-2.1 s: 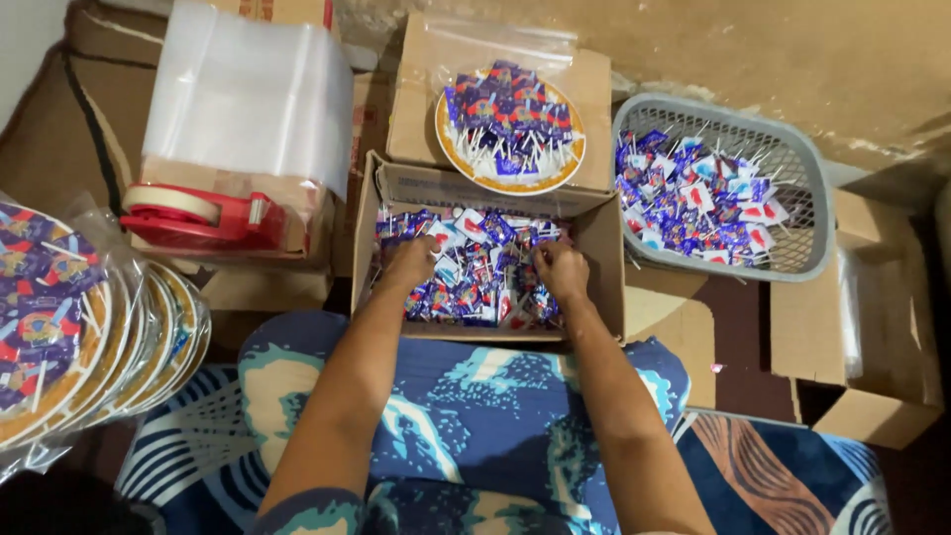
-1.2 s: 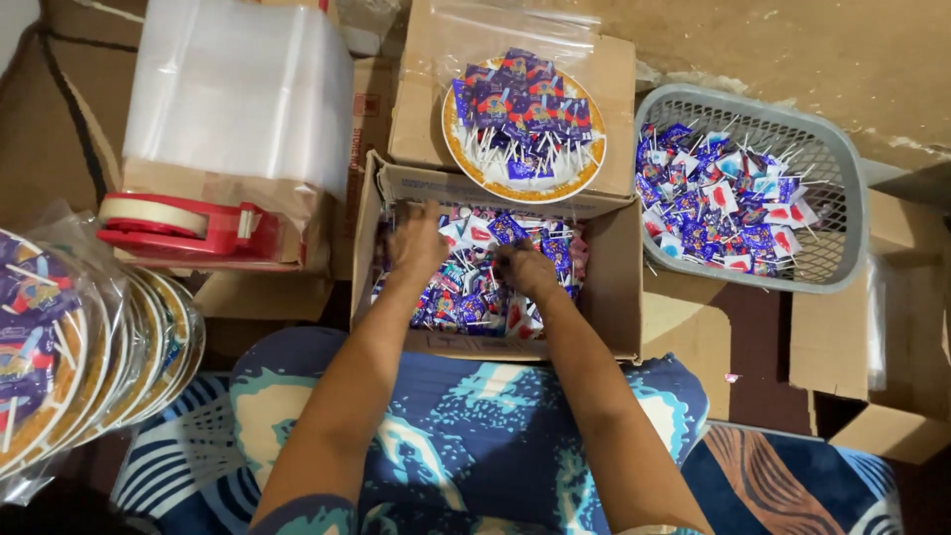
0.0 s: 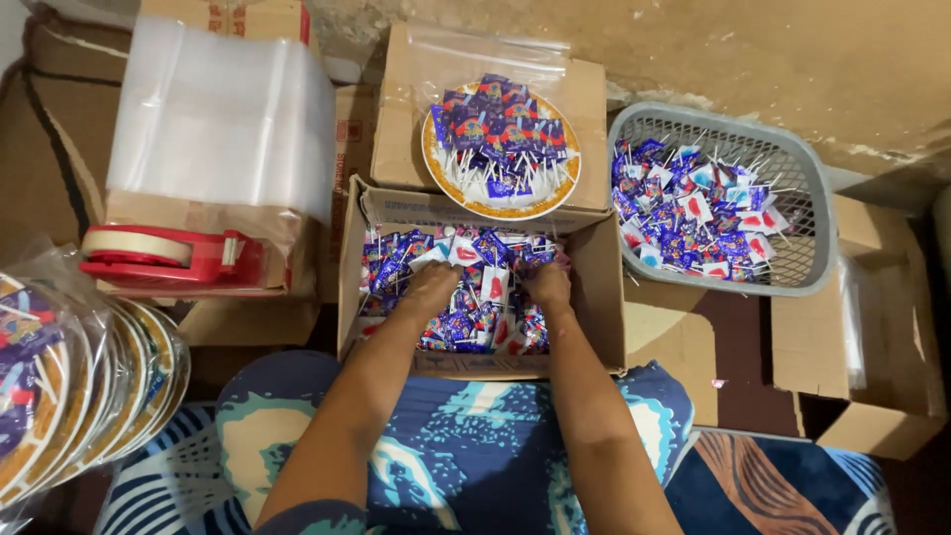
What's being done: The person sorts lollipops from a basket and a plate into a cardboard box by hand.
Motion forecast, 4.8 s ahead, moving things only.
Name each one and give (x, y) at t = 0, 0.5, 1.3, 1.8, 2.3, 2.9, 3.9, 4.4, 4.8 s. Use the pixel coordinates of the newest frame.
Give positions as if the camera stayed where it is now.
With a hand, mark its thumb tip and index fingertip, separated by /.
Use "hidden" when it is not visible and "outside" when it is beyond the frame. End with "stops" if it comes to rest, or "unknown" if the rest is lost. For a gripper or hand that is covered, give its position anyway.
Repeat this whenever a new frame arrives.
purple-wrapped lollipop: hidden (461, 222) (471, 148) hidden hidden hidden hidden hidden hidden
purple-wrapped lollipop: hidden (539, 227) (529, 144) hidden hidden hidden hidden hidden hidden
left hand: (444, 286)/(455, 279) (423, 257)/(435, 246) (476, 219)/(481, 208) (461, 197)/(458, 185) (458, 216)/(458, 207) (423, 217)/(415, 211) (436, 315)/(450, 304) (439, 285)/(445, 264) (412, 275)/(417, 260)
right hand: (524, 283)/(529, 278) (544, 262)/(548, 251) (541, 169)/(544, 165) (546, 189)/(548, 185) (558, 208)/(559, 202) (557, 251)/(561, 248) (491, 309)/(499, 305) (497, 305)/(500, 305) (502, 286)/(511, 285)

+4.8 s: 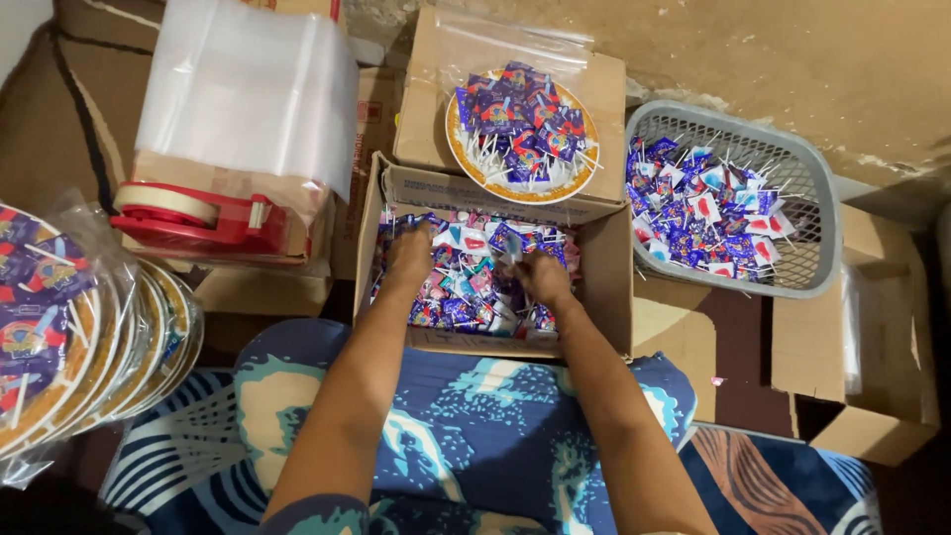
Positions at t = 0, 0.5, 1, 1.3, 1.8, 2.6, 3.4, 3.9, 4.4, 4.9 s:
blue lollipop in purple wrapper: (508, 245) (502, 241) (507, 264) (523, 231) (556, 162) hidden hidden hidden hidden hidden
purple-wrapped lollipop: hidden hidden hidden (381, 223) (500, 173) hidden hidden hidden hidden hidden
left hand: (423, 254)/(428, 240) (426, 252)/(432, 239) (421, 264)/(423, 250) (415, 264)/(417, 251) (477, 192)/(476, 181) (448, 163)/(440, 157) (404, 254)/(411, 247) (431, 291)/(437, 285) (452, 269)/(461, 265) (432, 256)/(433, 243)
right hand: (511, 269)/(520, 269) (499, 268)/(504, 264) (522, 257)/(524, 252) (533, 280)/(535, 281) (569, 184)/(570, 178) (580, 177)/(583, 166) (531, 263)/(526, 262) (502, 293)/(497, 287) (527, 280)/(515, 260) (525, 262)/(524, 251)

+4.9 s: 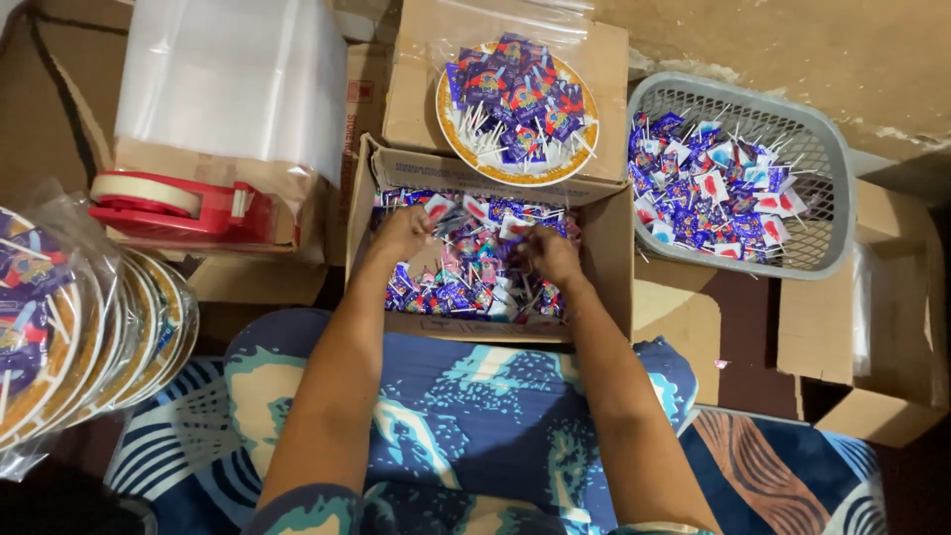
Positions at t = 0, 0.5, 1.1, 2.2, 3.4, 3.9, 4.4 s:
left hand: (428, 244)/(429, 231) (448, 235)/(440, 224) (435, 249)/(430, 238) (416, 252)/(423, 244) (491, 172)/(495, 158) (442, 159)/(439, 147) (404, 283)/(386, 250)
right hand: (525, 249)/(523, 237) (547, 286)/(549, 279) (536, 268)/(530, 253) (518, 267)/(515, 264) (557, 130)/(559, 131) (574, 165)/(574, 160) (542, 299)/(551, 295)

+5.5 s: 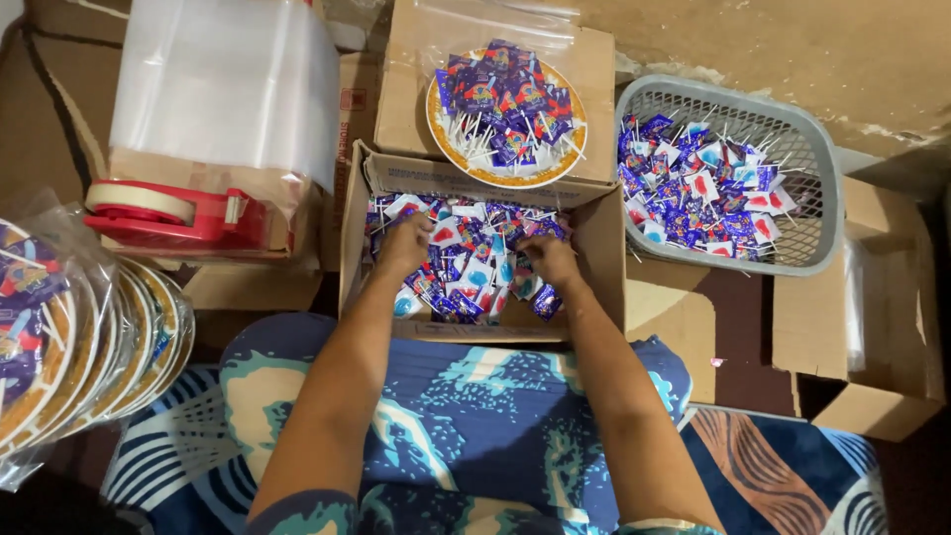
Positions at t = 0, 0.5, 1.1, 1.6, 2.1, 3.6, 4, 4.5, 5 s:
left hand: (423, 244)/(433, 231) (476, 278)/(479, 263) (407, 227)/(417, 213) (416, 267)/(428, 267) (414, 261)/(420, 266) (476, 125)/(475, 110) (416, 245)/(422, 230) (467, 280)/(475, 278) (475, 254)/(490, 244)
right hand: (524, 248)/(516, 244) (522, 266)/(520, 261) (535, 249)/(532, 241) (535, 246)/(534, 240) (538, 252)/(539, 250) (546, 138)/(555, 142) (519, 277)/(529, 278) (525, 286)/(531, 285) (532, 285)/(531, 280)

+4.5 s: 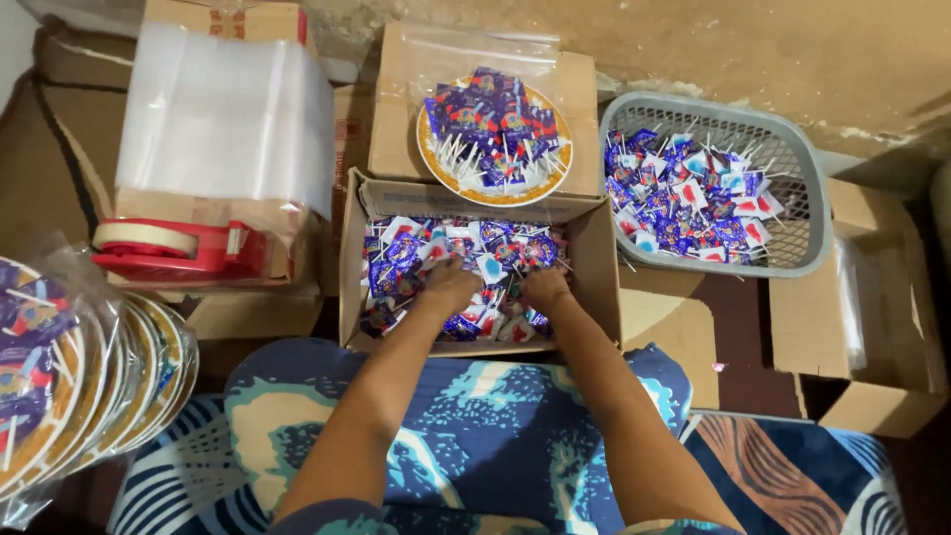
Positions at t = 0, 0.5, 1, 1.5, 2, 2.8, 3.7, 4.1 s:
purple-wrapped lollipop: hidden hidden hidden (462, 214) (460, 156) hidden hidden hidden
purple-wrapped lollipop: hidden hidden hidden (524, 235) (508, 157) hidden hidden hidden
left hand: (464, 293)/(472, 291) (470, 267)/(485, 256) (442, 259)/(456, 241) (440, 240)/(434, 228) (453, 202)/(449, 186) (429, 191)/(424, 183) (440, 255)/(454, 235) (418, 248)/(424, 235)
right hand: (522, 296)/(527, 295) (528, 295)/(527, 290) (532, 297)/(529, 291) (543, 269)/(537, 263) (510, 175)/(510, 171) (549, 193)/(550, 190) (511, 280)/(515, 277) (516, 287)/(516, 285)

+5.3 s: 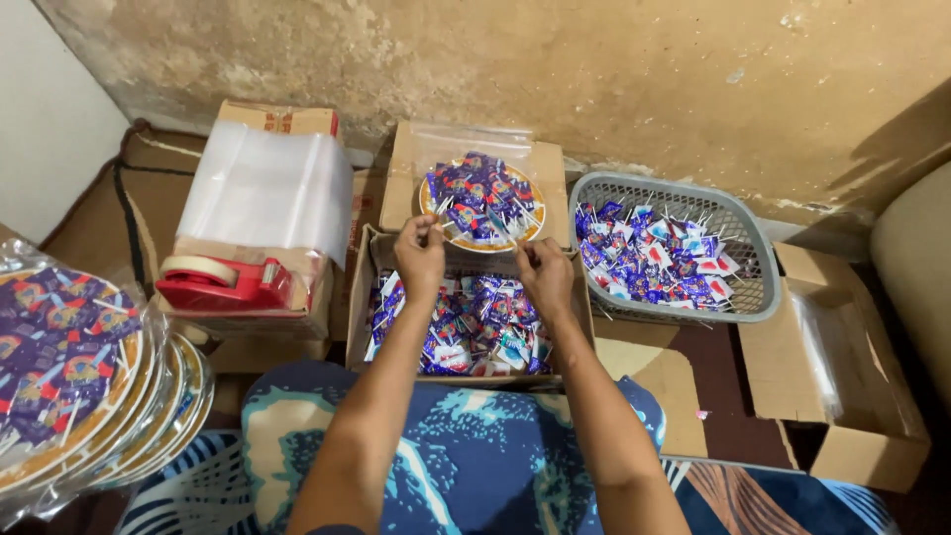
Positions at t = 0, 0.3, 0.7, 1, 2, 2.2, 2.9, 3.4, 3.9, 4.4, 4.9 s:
purple-wrapped lollipop: (458, 220) (457, 199) hidden hidden hidden hidden hidden hidden hidden hidden hidden
purple-wrapped lollipop: (501, 226) (515, 201) hidden hidden hidden hidden hidden hidden hidden hidden hidden
left hand: (435, 228)/(436, 219) (445, 234)/(447, 225) (455, 221)/(456, 214) (461, 211)/(456, 206) (450, 197)/(454, 192) (449, 196)/(454, 191) (430, 204)/(435, 194) (426, 210)/(436, 202) (417, 208)/(411, 197) (416, 219)/(407, 209) (449, 223)/(415, 202)
right hand: (513, 252)/(516, 252) (520, 234)/(523, 236) (509, 230)/(510, 230) (499, 213)/(502, 212) (467, 218)/(465, 205) (456, 221)/(461, 201) (534, 214)/(549, 204) (528, 223)/(532, 224) (517, 215)/(528, 197) (503, 248)/(508, 243) (484, 249)/(481, 241)

